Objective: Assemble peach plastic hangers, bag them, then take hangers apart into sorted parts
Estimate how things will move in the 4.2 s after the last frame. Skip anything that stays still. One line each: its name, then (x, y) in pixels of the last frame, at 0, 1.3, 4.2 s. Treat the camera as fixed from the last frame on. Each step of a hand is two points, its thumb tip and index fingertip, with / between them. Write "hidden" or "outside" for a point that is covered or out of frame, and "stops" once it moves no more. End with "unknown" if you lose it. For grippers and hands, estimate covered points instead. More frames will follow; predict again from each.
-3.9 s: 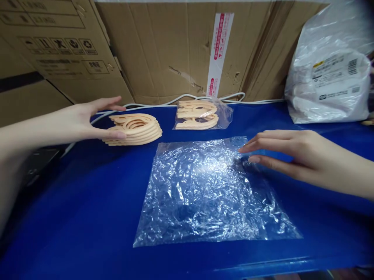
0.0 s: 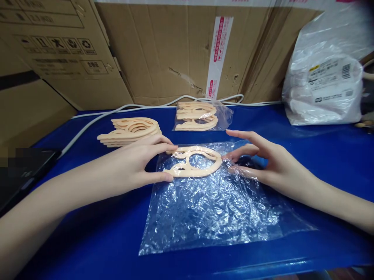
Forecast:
peach folding hanger: (131, 128) (131, 128) (208, 189)
clear plastic bag: (215, 198) (211, 191) (210, 183)
left hand: (175, 177)/(179, 152) (144, 136)/(138, 107) (183, 208)/(191, 163)
right hand: (230, 167)/(224, 134) (241, 176)/(223, 140) (244, 188)/(222, 150)

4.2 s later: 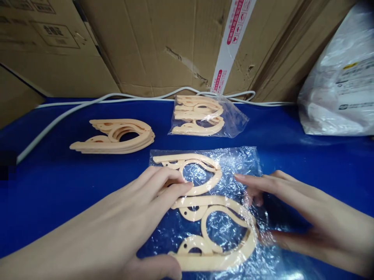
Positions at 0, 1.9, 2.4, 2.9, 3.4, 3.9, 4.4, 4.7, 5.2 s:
peach folding hanger: (213, 235) (193, 243) (190, 244) stops
peach folding hanger: (116, 133) (116, 133) (116, 133) (116, 133) (116, 133) (116, 133) (119, 137) (120, 136) (207, 195)
clear plastic bag: (213, 214) (214, 226) (213, 228) stops
right hand: (258, 229)/(234, 176) (243, 246)/(217, 189) (240, 246)/(212, 191) (254, 217)/(230, 178) (260, 213)/(234, 172) (254, 220)/(230, 172) (258, 216)/(231, 171) (276, 194)/(266, 154) (266, 234)/(264, 168)

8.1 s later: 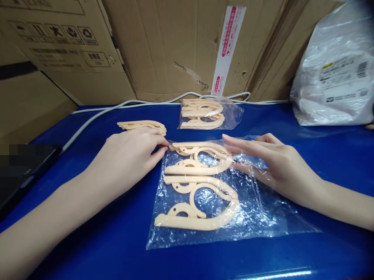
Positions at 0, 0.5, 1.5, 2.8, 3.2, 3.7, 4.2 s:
left hand: (164, 146)/(165, 149) (162, 148)/(167, 151) (163, 145)/(169, 134) (184, 173)/(184, 138) (182, 171)/(184, 136) (168, 169)/(153, 171) (171, 168)/(160, 174)
right hand: (236, 161)/(221, 136) (232, 160)/(219, 143) (229, 160)/(218, 144) (230, 174)/(217, 137) (231, 177)/(218, 138) (230, 163)/(224, 137) (228, 159)/(223, 138)

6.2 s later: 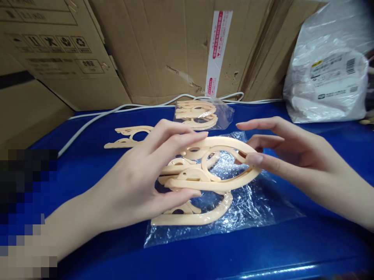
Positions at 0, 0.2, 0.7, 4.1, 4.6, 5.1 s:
peach folding hanger: (213, 164) (215, 164) (211, 166) (195, 199) stops
right hand: (247, 154)/(236, 131) (241, 158)/(230, 135) (238, 158)/(228, 135) (235, 207)/(208, 155) (242, 194)/(214, 151) (245, 158)/(231, 124)

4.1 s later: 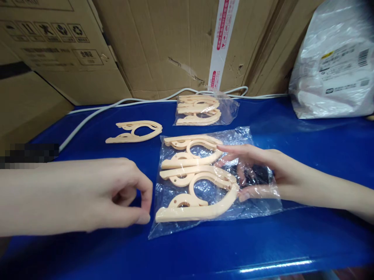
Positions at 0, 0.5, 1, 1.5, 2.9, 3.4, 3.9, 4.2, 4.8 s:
peach folding hanger: (136, 131) (136, 131) (138, 132) (141, 115) (229, 168) (233, 166) (236, 164) (238, 163) (222, 167)
right hand: (241, 202)/(213, 150) (248, 189)/(219, 145) (251, 152)/(238, 117) (264, 136)/(265, 96) (242, 209)/(232, 138) unknown

